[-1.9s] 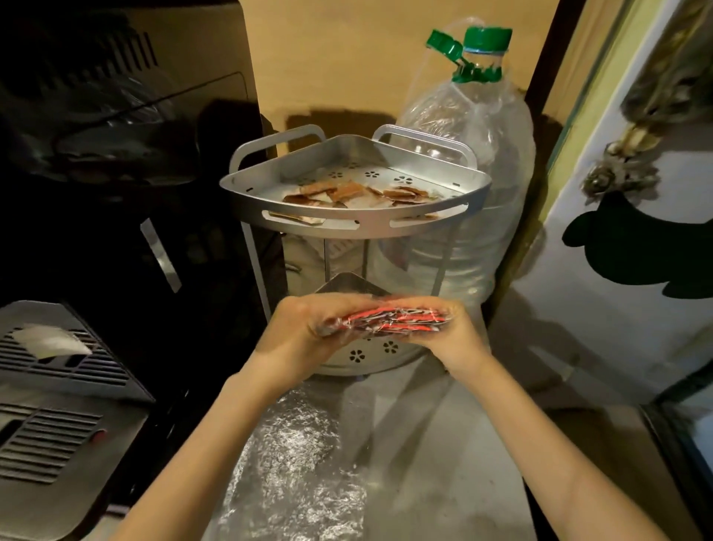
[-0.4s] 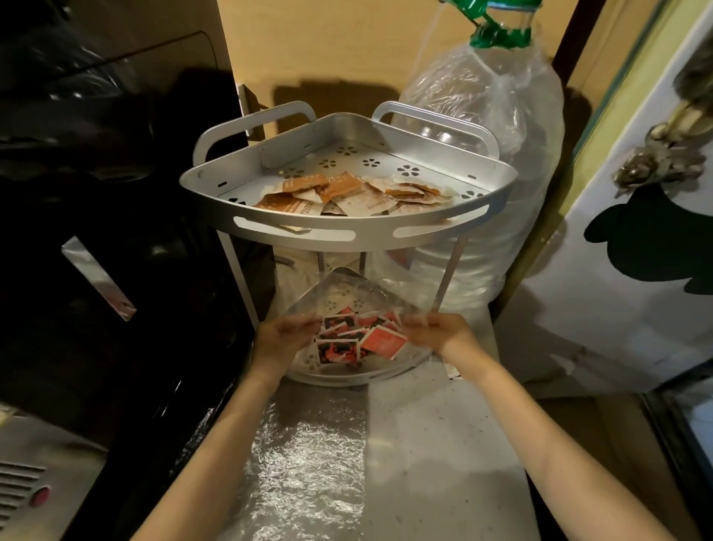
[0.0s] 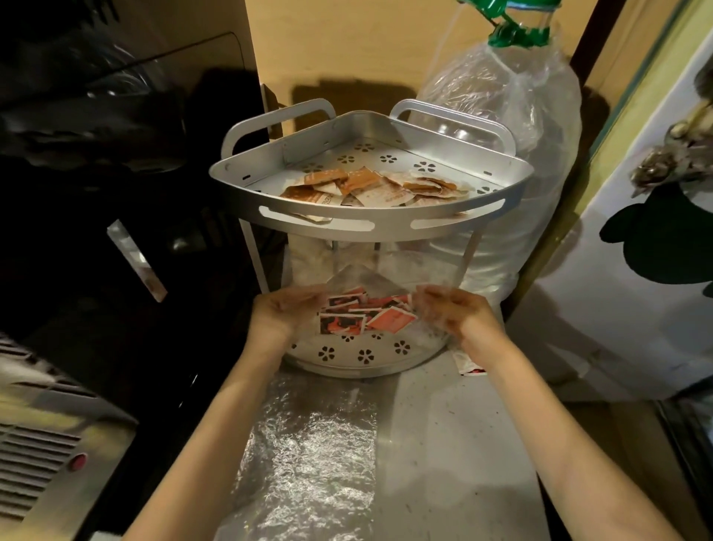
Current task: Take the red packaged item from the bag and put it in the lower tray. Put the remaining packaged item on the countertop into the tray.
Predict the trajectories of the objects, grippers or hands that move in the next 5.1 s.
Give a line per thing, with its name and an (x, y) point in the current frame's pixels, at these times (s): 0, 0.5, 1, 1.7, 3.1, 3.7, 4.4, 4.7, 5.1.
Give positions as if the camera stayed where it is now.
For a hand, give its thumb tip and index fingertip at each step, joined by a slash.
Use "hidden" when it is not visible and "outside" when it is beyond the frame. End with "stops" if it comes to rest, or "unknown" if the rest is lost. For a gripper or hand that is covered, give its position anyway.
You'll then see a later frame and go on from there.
large bunch of red sachets: (364, 313) (362, 310) (372, 330) (357, 319) (361, 335) stops
smooth clear plastic bag: (362, 288) (362, 278) (363, 302) (367, 275) (368, 280) (385, 321) (409, 424) (414, 442) (406, 449)
left hand: (325, 295)/(324, 283) (325, 289)/(321, 273) (323, 331)/(322, 327) (321, 294)/(313, 280) (305, 319)/(304, 331) (327, 401)/(328, 355) (312, 435)/(302, 385) (340, 470)/(336, 422) (349, 452)/(351, 446)
right hand: (422, 300)/(419, 287) (420, 292)/(418, 278) (422, 303)/(421, 291) (432, 291)/(431, 281) (440, 310)/(435, 300) (499, 349)/(478, 350) (527, 437)/(547, 401) (515, 468)/(510, 433) (467, 481)/(460, 428)

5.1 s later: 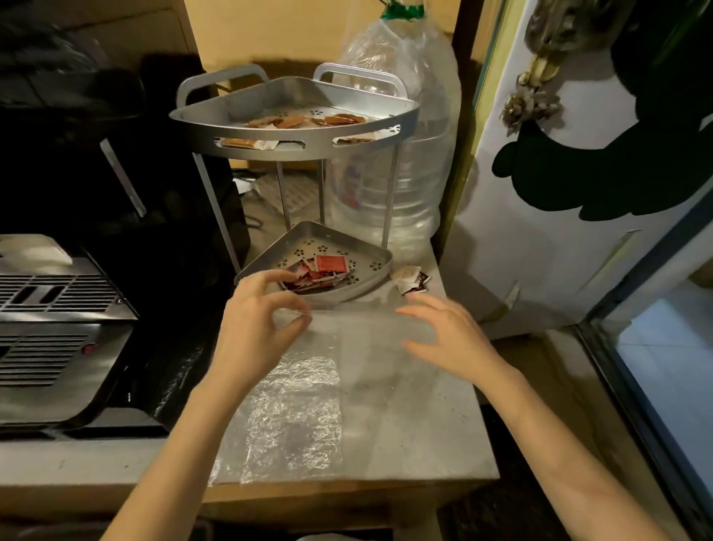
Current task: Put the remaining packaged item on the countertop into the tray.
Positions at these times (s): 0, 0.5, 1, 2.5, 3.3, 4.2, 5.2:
smooth clear plastic bag: (356, 329) (316, 259) (287, 366) (295, 314) stops
small bunch of white sachets: (408, 278) (408, 278) (408, 278) (408, 278) (407, 281) (388, 101) (379, 105)
left hand: (309, 317)/(309, 313) (316, 280)/(287, 224) (280, 360)/(265, 328) (355, 307)/(348, 306) (403, 290)/(407, 272) (364, 95)/(381, 72) (375, 72)/(396, 45)
right hand: (402, 340)/(395, 308) (363, 299)/(359, 296) (315, 380)/(322, 384) (387, 288)/(382, 275) (414, 293)/(416, 288) (389, 80)/(386, 64) (374, 71)/(358, 66)

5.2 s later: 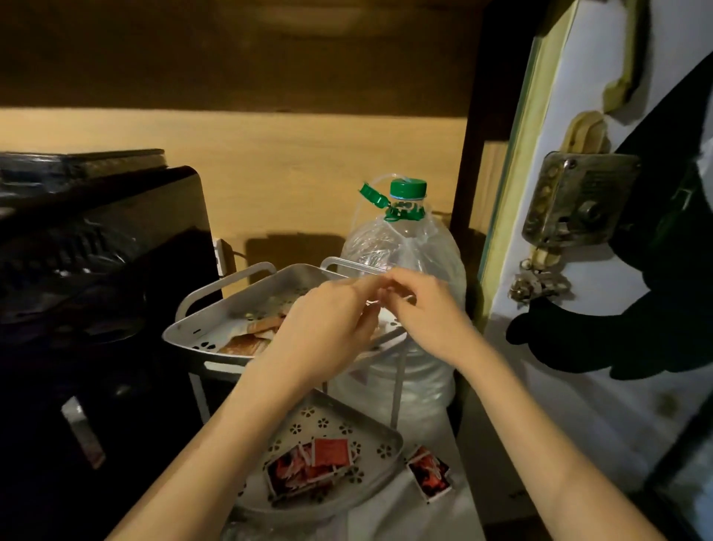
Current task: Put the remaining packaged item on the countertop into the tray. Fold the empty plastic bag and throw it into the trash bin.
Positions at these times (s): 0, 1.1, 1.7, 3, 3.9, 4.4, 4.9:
small bunch of white sachets: (384, 307) (316, 307) stops
small stack of red and black sachets: (429, 473) (432, 466) (415, 457) (296, 441) stops
left hand: (378, 301)/(399, 273) (438, 487)/(424, 448) (424, 466)/(418, 432) (260, 504)/(263, 466) outside outside outside
right hand: (378, 289)/(362, 284) (435, 483)/(440, 459) (404, 455)/(408, 428) (314, 501)/(317, 457) outside outside outside

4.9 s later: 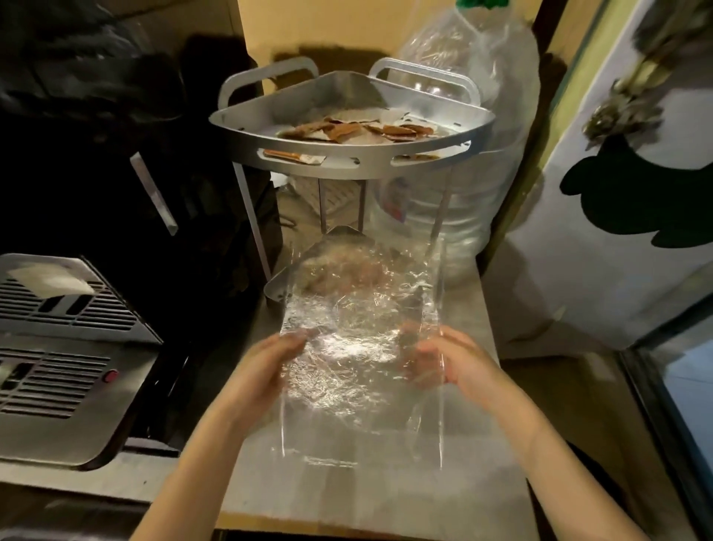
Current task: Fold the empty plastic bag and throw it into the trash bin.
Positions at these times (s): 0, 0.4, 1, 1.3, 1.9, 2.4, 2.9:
smooth clear plastic bag: (368, 351) (372, 360) (398, 390) (382, 326) (310, 453) outside outside
crinkled clear plastic bag: (348, 363) (360, 382) (391, 401) (372, 333) (306, 463) outside outside
left hand: (307, 340)/(319, 334) (319, 332)/(323, 330) (371, 370)/(376, 371) (357, 334)/(358, 332) (276, 470)/(267, 463) outside outside
right hand: (413, 347)/(406, 339) (424, 333)/(418, 328) (395, 302)/(386, 295) (445, 282)/(389, 313) (335, 422)/(328, 417) outside outside

